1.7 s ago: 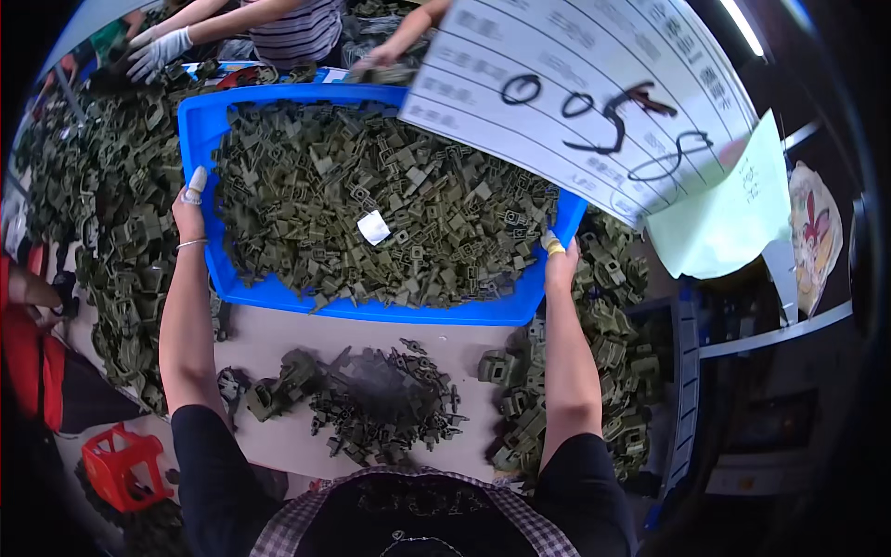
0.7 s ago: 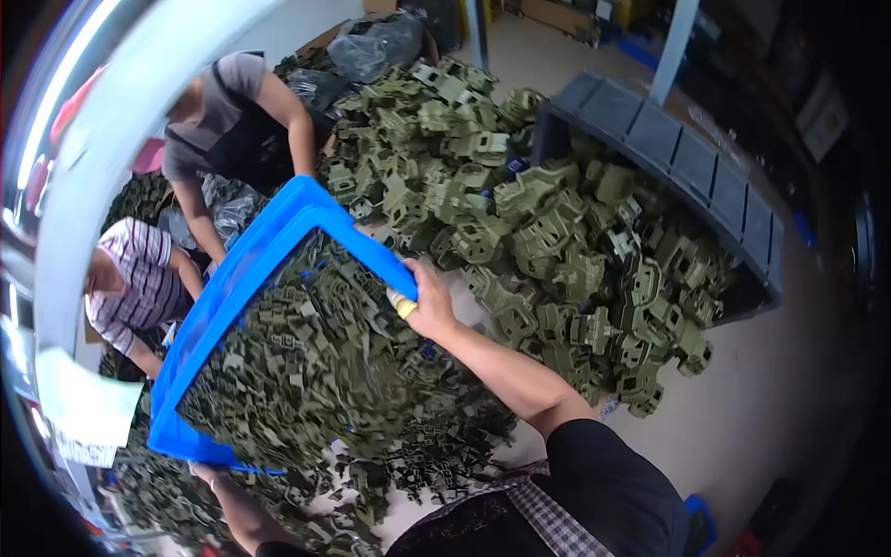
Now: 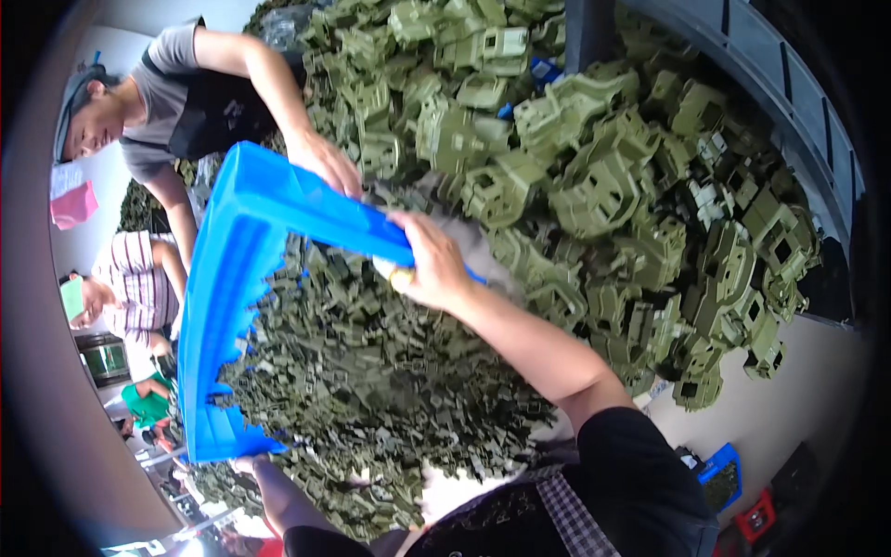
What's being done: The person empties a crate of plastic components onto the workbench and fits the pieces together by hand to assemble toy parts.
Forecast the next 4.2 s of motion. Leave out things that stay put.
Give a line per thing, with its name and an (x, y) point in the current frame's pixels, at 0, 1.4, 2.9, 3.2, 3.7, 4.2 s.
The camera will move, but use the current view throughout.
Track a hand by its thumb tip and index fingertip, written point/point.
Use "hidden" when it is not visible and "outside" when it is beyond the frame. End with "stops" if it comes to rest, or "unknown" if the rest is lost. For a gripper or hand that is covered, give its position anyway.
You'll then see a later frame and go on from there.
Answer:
blue plastic crate: (258, 292) (285, 256) (243, 338) stops
heap of small green plastic parts: (355, 348) (377, 341) stops
green toy vehicle body: hidden hidden (316, 448) (306, 461) (319, 475) (319, 475)
left hand: (228, 447)/(233, 431) (254, 422)/(257, 411) (340, 438)/(315, 449) (307, 473)/(295, 478) (396, 478)/(373, 476) (383, 486)/(363, 488)
right hand: (385, 260)/(394, 218) (436, 229)/(453, 196) (490, 400)/(464, 369) (485, 400)/(460, 371) (411, 450)/(394, 452) (406, 460)/(396, 464)

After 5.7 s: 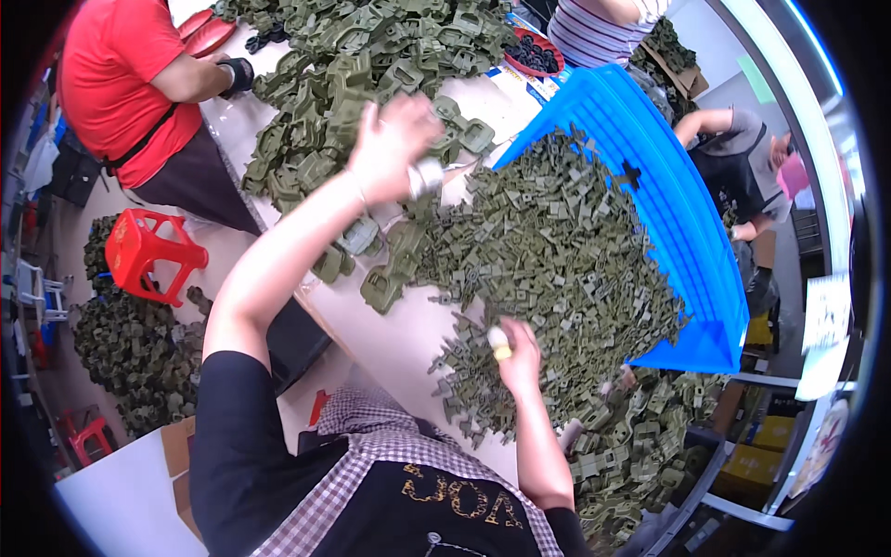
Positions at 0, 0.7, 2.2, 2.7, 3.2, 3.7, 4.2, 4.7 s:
heap of small green plastic parts: (550, 278) (555, 274) (553, 272) (561, 269) (558, 287) (539, 288) (567, 294) (552, 287)
left hand: (428, 169)/(436, 122) (479, 215)/(492, 183) (500, 178)/(488, 152) (484, 289)/(493, 257) (409, 277)/(421, 244) (465, 262)/(470, 240) (535, 304)/(543, 265) (431, 388)/(463, 379)
right hand: (498, 343)/(504, 322) (477, 268)/(479, 247) (701, 256)/(729, 230) (481, 308)/(497, 283) (515, 263)/(513, 242) (528, 438)/(541, 442) (570, 325)/(591, 333) (522, 428)/(537, 437)

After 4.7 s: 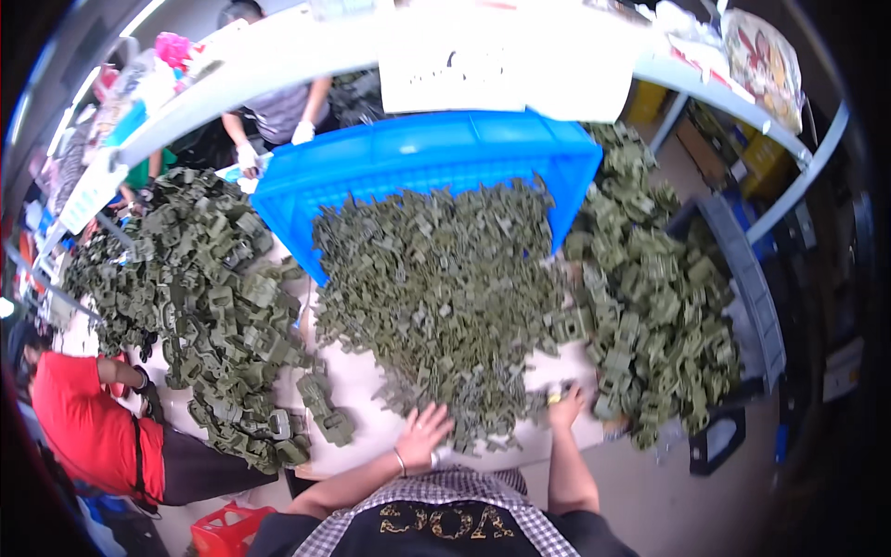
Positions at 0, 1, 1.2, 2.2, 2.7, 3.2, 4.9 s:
heap of small green plastic parts: (439, 299) (482, 314) (482, 314) (482, 314) (482, 314) (482, 314) (470, 314)
left hand: (440, 448)/(451, 421) (589, 142)/(586, 49) (615, 148)/(619, 56) outside outside (469, 443)/(472, 426) (481, 420)/(501, 405)
right hand: (553, 393)/(573, 383) (542, 376)/(557, 352) (543, 379)/(559, 356) (554, 380)/(562, 362) (560, 390)/(564, 371) (565, 464)/(563, 468) (511, 482)/(512, 471)

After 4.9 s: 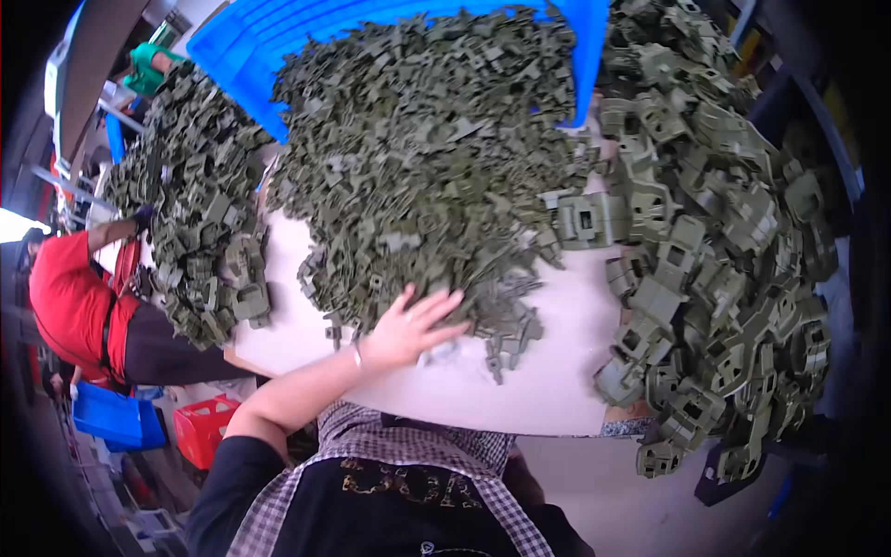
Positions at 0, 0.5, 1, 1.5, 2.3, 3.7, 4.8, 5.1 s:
heap of small green plastic parts: (425, 174) (410, 184) (401, 188) stops
green toy vehicle half shell: (592, 233) (592, 233) (578, 222) (569, 192) (393, 419) (374, 399) (395, 454) (397, 415)
green toy vehicle half shell: (590, 206) (590, 206) (585, 203) (589, 203) (426, 415) (546, 360) stops
small green plastic axle piece: hidden hidden hidden hidden (442, 360) (410, 377) (416, 453) (391, 385)
left hand: (429, 342)/(460, 327) (405, 361)/(388, 310) (393, 318)/(377, 280) (382, 326)/(356, 287) (396, 404)/(402, 358) (380, 377)/(391, 339) (397, 463)/(413, 444) (376, 453)/(391, 405)
right hand: (484, 438)/(492, 423) (501, 440)/(516, 407) (567, 252)/(573, 208) (617, 184)/(633, 136) (402, 398)/(404, 364) (415, 370)/(413, 346) (411, 445)/(408, 431) (420, 408)/(424, 390)

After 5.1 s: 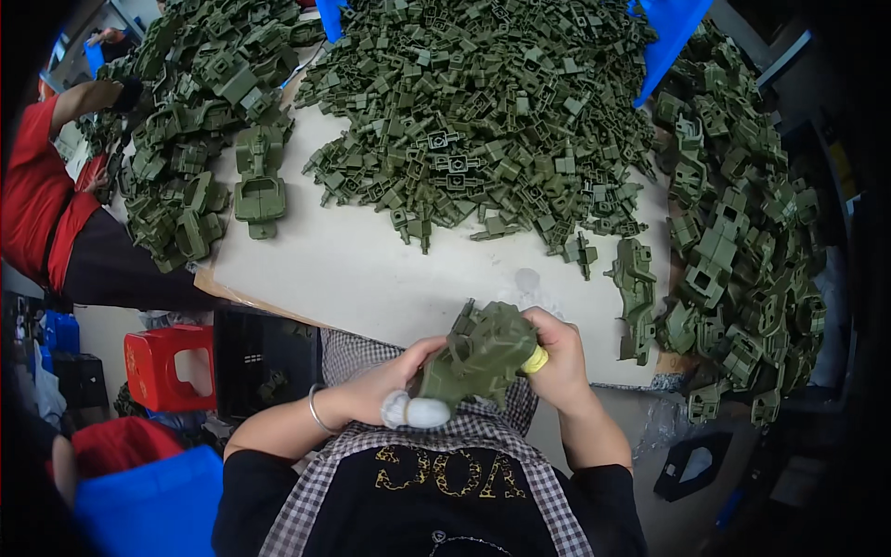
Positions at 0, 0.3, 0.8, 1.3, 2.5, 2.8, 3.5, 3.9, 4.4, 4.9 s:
green toy vehicle half shell: (476, 356) (359, 300) (397, 288) (498, 319) (526, 363) (480, 316) (415, 276) (405, 274) (430, 316) (437, 337)
green toy vehicle half shell: (635, 299) (635, 299) (635, 299) (635, 299) (635, 299) (635, 299) (625, 296) (472, 285) (473, 320) (477, 342)
small green plastic axle piece: (466, 317) (384, 253) (424, 230) (490, 296) hidden hidden hidden hidden hidden hidden
small green plastic axle piece: (460, 327) (459, 325) (474, 349) (504, 367) hidden hidden (449, 321) hidden hidden hidden
left hand: (441, 410)/(459, 345) (332, 320)/(380, 318) (341, 314)/(411, 314) (444, 386)/(450, 340) (475, 403)/(470, 335) (441, 372)/(440, 297) (387, 294)/(420, 264) (411, 305)/(422, 268) (407, 298)/(445, 261) (438, 331)/(461, 289)
right hand: (499, 348)/(505, 326) (474, 348)/(471, 305) (463, 364)/(475, 338) (488, 367)/(502, 336) (479, 373)/(481, 338) (467, 366)/(468, 351) (610, 350)/(649, 326) (468, 354)/(524, 292) (471, 372)/(526, 284) (454, 364)/(507, 282)

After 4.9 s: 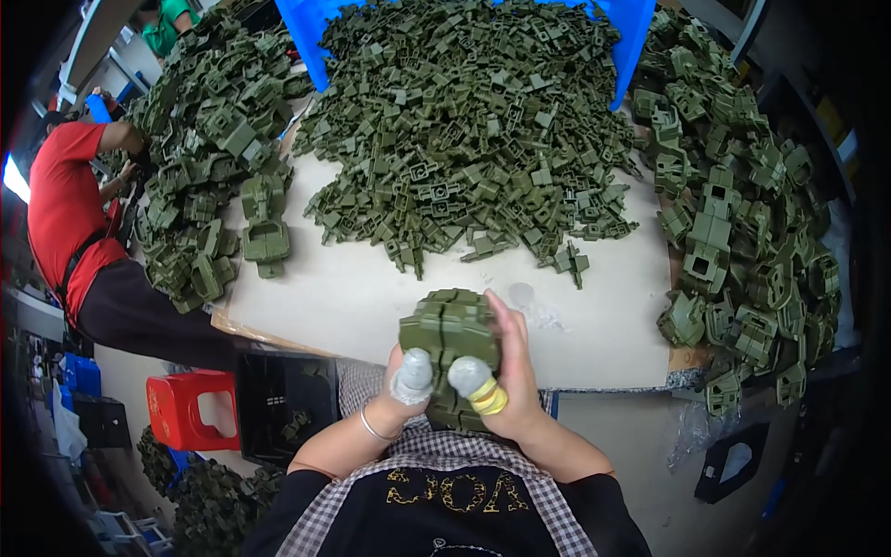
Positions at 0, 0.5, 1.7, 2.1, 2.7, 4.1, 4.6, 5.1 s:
green toy vehicle half shell: (432, 351) (438, 353) (463, 319) (464, 324) (483, 304) (243, 162) hidden hidden
green toy vehicle half shell: (468, 351) (470, 350) (467, 304) (472, 309) (482, 288) (255, 166) hidden hidden
green toy vehicle body: (685, 319) (685, 319) (685, 319) (685, 319) (685, 319) (685, 319) (685, 319) (666, 295)
left hand: (431, 345)/(454, 306) (433, 337)/(452, 309) (461, 324)/(467, 283) (464, 326)/(462, 291) (420, 312)/(422, 265) (240, 224)/(211, 197) (604, 351)/(637, 289) (654, 324)/(676, 286)
right hand: (449, 375)/(491, 291) (448, 363)/(491, 295) (488, 334)/(493, 278) (497, 338)/(493, 289) (447, 316)/(445, 283) (658, 317)/(707, 306) (708, 371)/(758, 379) (760, 398)/(779, 441)

